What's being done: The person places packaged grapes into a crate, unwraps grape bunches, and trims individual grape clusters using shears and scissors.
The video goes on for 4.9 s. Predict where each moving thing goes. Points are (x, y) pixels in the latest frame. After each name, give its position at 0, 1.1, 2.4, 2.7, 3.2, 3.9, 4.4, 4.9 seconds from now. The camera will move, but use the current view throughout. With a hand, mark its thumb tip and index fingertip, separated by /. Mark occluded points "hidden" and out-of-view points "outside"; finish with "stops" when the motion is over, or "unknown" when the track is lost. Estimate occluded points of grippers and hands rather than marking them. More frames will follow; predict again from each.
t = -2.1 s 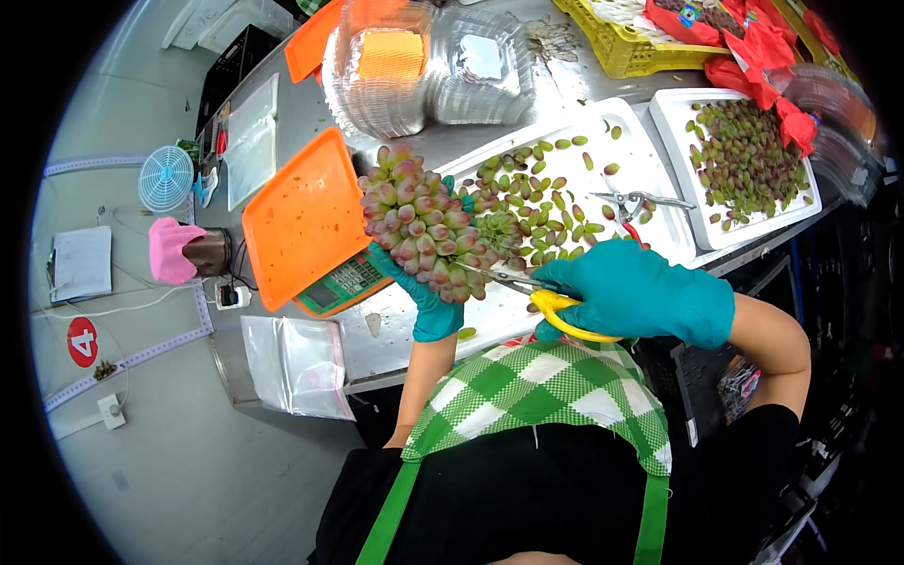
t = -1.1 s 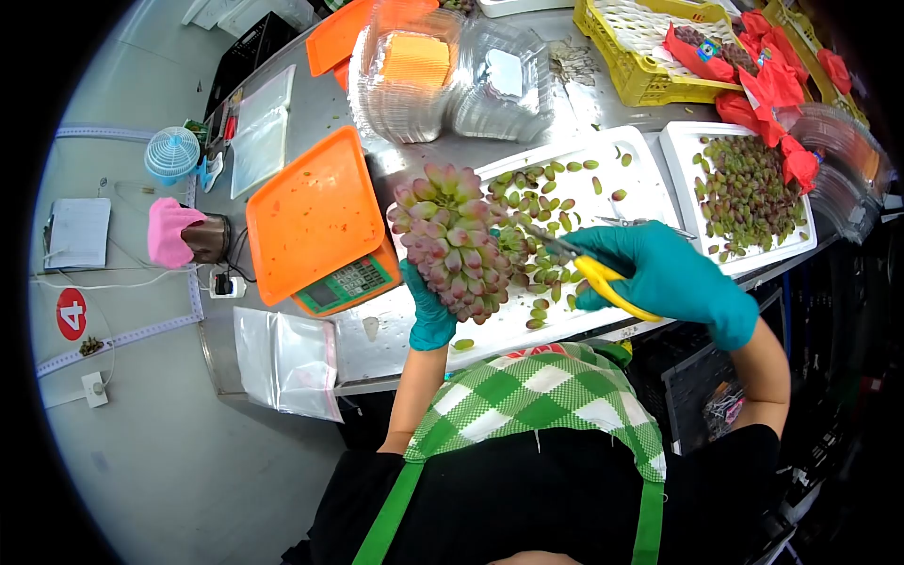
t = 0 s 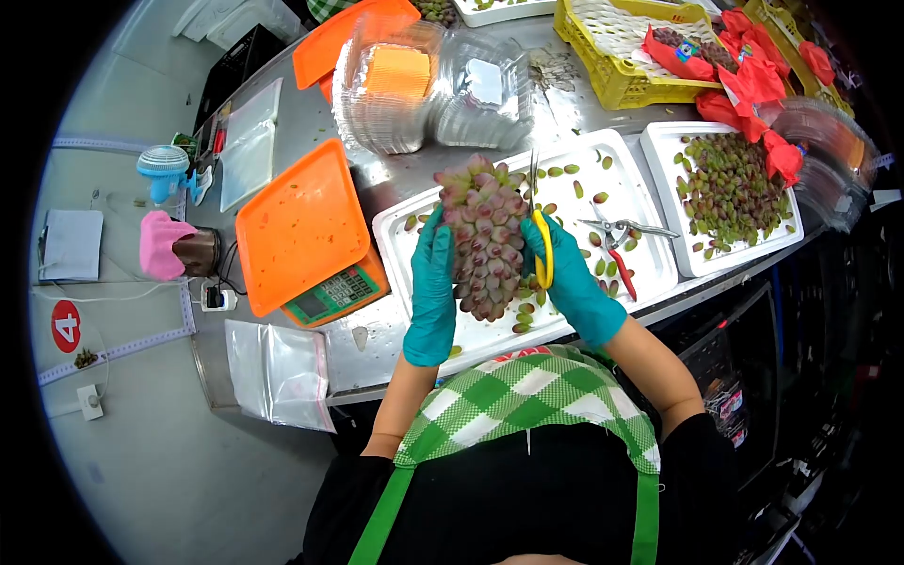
large red-green grape bunch: (483, 236) (457, 259) (527, 235) (504, 242) (533, 191) (575, 183) (535, 226) (525, 242)
yellow-handled scissors: (538, 219) (523, 234) (570, 228) (550, 212) (588, 194) (616, 182) (580, 209) (571, 230)
left hand: (444, 229)/(446, 207) (402, 262)/(464, 221) (481, 228)/(473, 200) (453, 244)/(492, 217) (502, 187)/(516, 171) (550, 176)/(537, 154) (493, 211)/(517, 195) (474, 226)/(529, 204)
right hand: (520, 227)/(518, 208) (507, 250)/(512, 205) (554, 226)/(529, 216) (541, 222)/(526, 212) (573, 213)/(575, 165) (608, 193)/(589, 168) (571, 219)/(551, 202) (566, 229)/(533, 218)

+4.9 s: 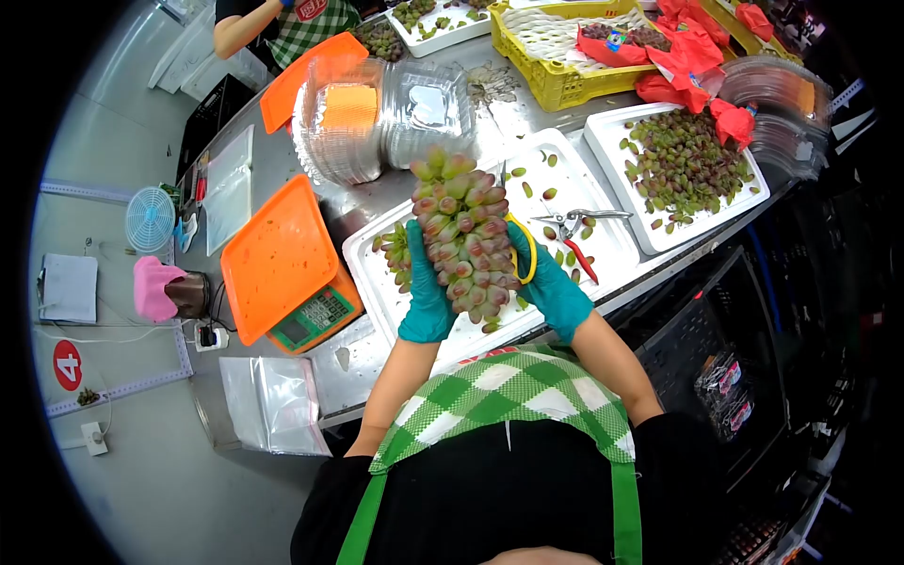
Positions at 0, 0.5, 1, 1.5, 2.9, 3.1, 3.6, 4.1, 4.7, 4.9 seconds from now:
large red-green grape bunch: (465, 236) (434, 226) (428, 239) (419, 241) (435, 243) (423, 230) (401, 212) (355, 223) (250, 265) (256, 261)
yellow-handled scissors: (510, 220) (476, 282) (495, 242) (509, 259) hidden (485, 253) (506, 237) (539, 264) (535, 303) (536, 304)
left hand: (409, 223)/(461, 200) (403, 251)/(425, 222) (380, 245)/(413, 212) (373, 251)/(398, 219) (391, 247)/(420, 221) (382, 234)/(408, 208) (368, 220)/(381, 193) (336, 240)/(338, 215) (231, 263)/(239, 245) (247, 260)/(247, 238)
right hand: (504, 219)/(475, 216) (470, 284)/(459, 235) (470, 257)/(476, 210) (534, 256)/(489, 218) (496, 244)/(484, 224) (501, 244)/(468, 215) (526, 236)/(496, 191) (551, 265)/(544, 246) (534, 314)/(543, 289) (536, 316)/(544, 290)

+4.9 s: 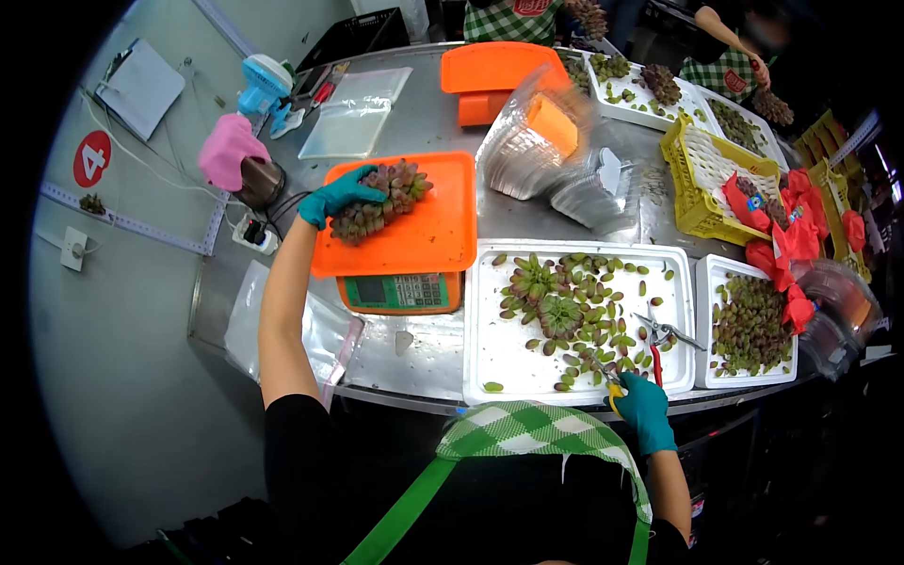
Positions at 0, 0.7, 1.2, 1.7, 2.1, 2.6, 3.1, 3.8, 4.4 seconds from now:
yellow-handled scissors: (613, 387) (633, 396) (569, 379) (507, 346) (456, 249) (429, 233) (430, 224) (425, 220) (431, 227)
left hand: (383, 197)/(386, 174) (289, 274)/(276, 254) (321, 295)/(312, 273) (337, 242)/(323, 211) (408, 204)/(414, 153) (396, 197)/(403, 164) (393, 194)/(404, 163) (405, 195)/(402, 172) (398, 189)/(400, 174)
right hand: (609, 396)/(623, 378) (631, 403)/(644, 385) (565, 384)/(582, 363) (493, 359)/(500, 346) (447, 250)/(441, 270) (420, 240)/(431, 251) (420, 231)/(441, 243) (423, 225)/(436, 233) (433, 232)/(445, 243)

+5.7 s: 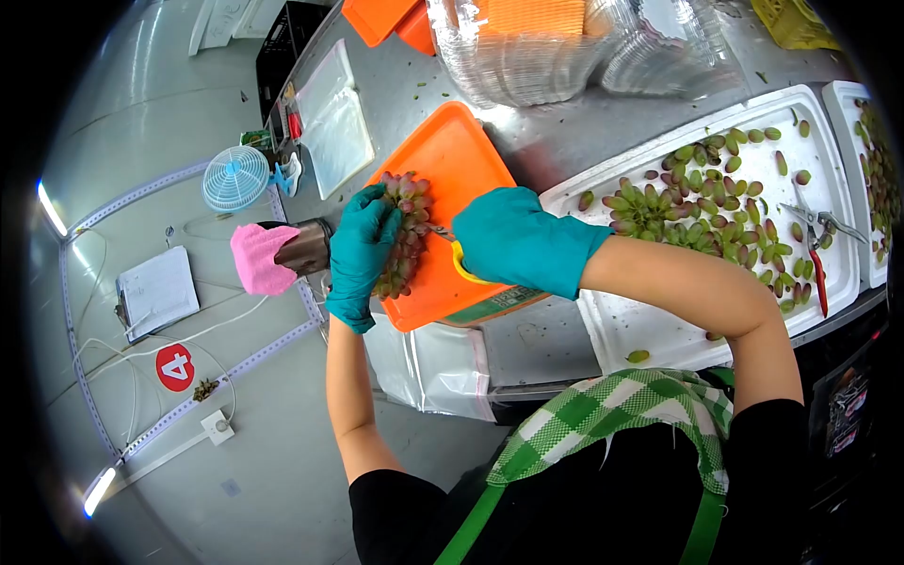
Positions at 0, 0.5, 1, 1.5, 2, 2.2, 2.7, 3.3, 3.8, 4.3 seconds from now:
large red-green grape bunch: (400, 232) (400, 233) (396, 233) (393, 235) (407, 271) (503, 302) (546, 336) (550, 318) (548, 332) (551, 330)
yellow-handled scissors: (458, 246) (461, 243) (465, 237) (429, 214) (392, 253) (459, 336) (521, 353) (611, 382) (608, 373) (603, 380)
left hand: (397, 216)/(390, 204) (395, 217)/(390, 206) (392, 224)/(388, 208) (385, 227)/(381, 198) (358, 267)/(387, 232) (436, 301)/(472, 267) (504, 329)/(513, 287) (489, 325)/(519, 276) (511, 341)/(506, 303) (493, 340)/(519, 291)
right hand: (473, 256)/(487, 250) (475, 257)/(494, 246) (476, 241)/(484, 219) (416, 236)/(431, 215) (394, 267)/(370, 219) (479, 328)/(418, 295) (526, 356)/(495, 323) (631, 375)/(574, 338) (615, 389)/(608, 344) (622, 381)/(592, 340)

